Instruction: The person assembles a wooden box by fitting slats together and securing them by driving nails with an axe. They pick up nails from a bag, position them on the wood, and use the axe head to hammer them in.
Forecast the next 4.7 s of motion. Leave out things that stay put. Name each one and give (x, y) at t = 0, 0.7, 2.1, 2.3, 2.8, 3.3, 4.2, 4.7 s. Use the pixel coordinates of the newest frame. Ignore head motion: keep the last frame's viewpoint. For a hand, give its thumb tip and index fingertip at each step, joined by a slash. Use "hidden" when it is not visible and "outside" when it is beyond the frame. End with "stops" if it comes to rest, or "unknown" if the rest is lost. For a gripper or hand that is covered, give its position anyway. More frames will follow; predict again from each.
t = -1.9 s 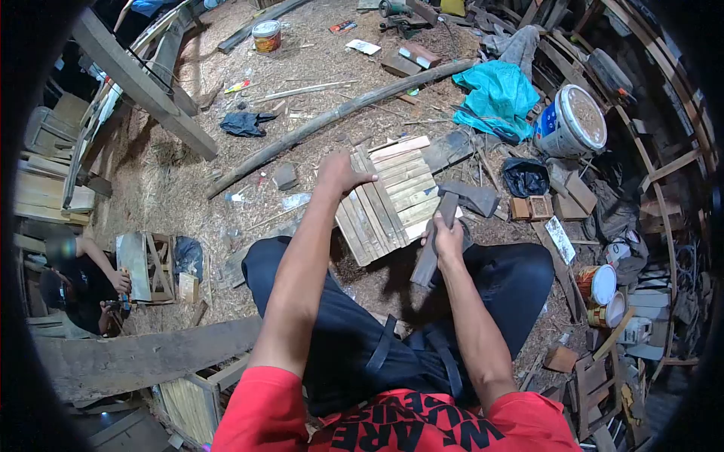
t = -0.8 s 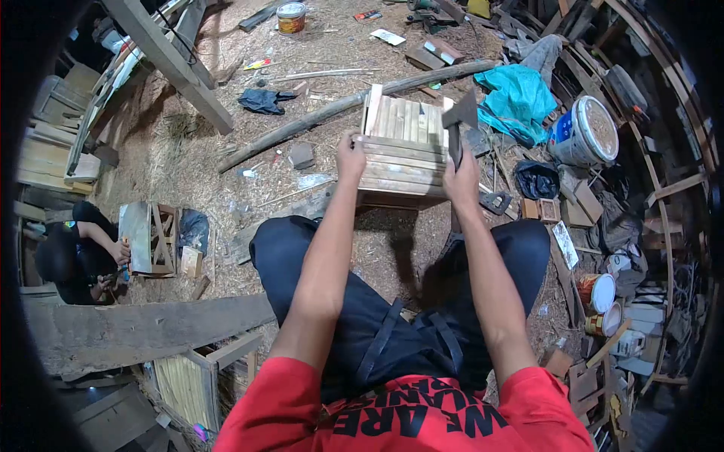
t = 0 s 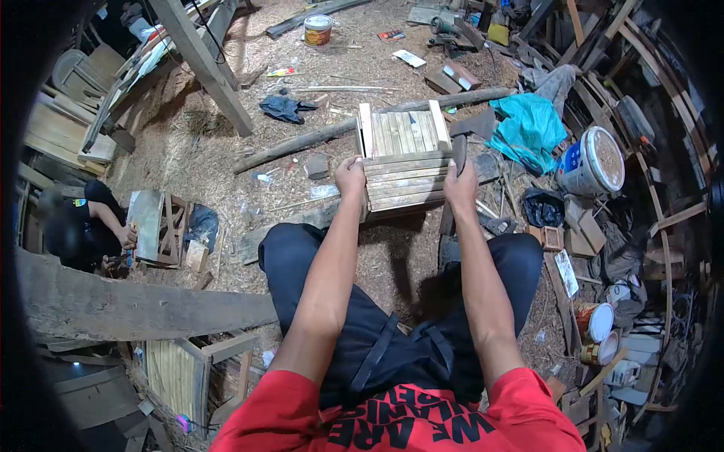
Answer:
slatted wooden box: (404, 162) (400, 153) (389, 153) stops
axe with wooden handle: (459, 153) (380, 138) (370, 110) (372, 122) (379, 138) (378, 112) (374, 94) (372, 120)
right hand: (450, 161)/(462, 157) (380, 155)/(387, 145) (377, 121)/(377, 111) (377, 136)/(379, 120) (386, 151)/(388, 141) (381, 123)/(382, 109) (372, 110)/(379, 91) (375, 137)/(381, 118)

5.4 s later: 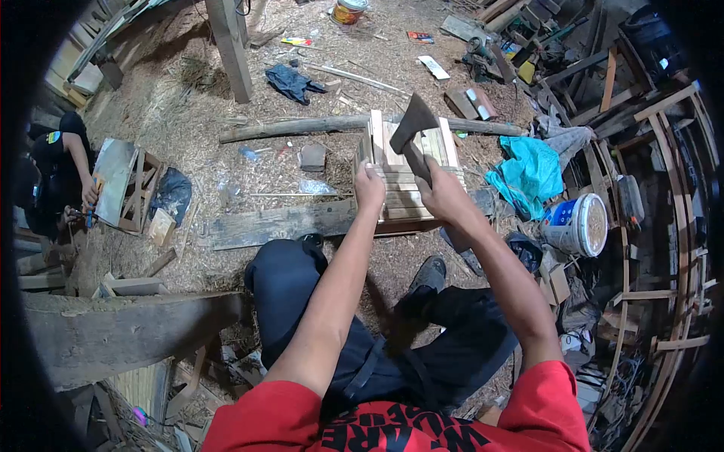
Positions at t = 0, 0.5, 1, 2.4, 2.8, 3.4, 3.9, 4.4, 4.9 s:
axe with wooden handle: (417, 162) (418, 145) (408, 171) (410, 168) (420, 151) (428, 144) (414, 174) (409, 178) (412, 158)
right hand: (420, 181)/(427, 160) (416, 172)/(427, 144) (408, 187)/(416, 169) (412, 190)/(422, 170) (415, 175)/(424, 152) (425, 162)/(438, 139) (414, 194)/(423, 178) (411, 201)/(419, 186) (410, 180)/(420, 164)

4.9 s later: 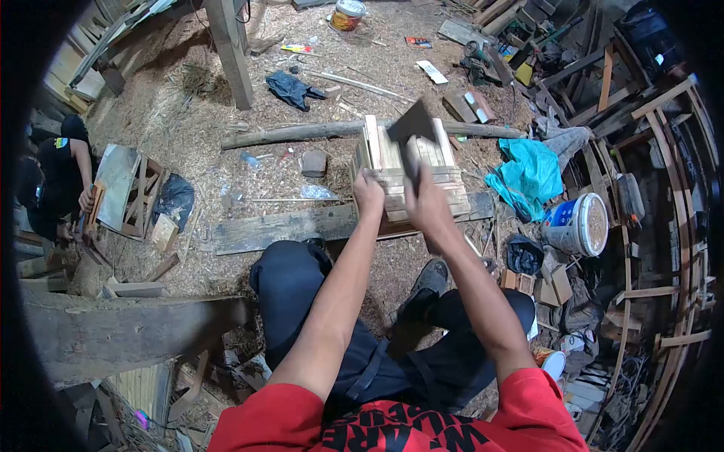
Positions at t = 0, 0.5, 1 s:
axe with wooden handle: (411, 160) (403, 167) (401, 183)
right hand: (408, 182)/(419, 166) (405, 189)/(411, 172) (404, 202)/(411, 187)

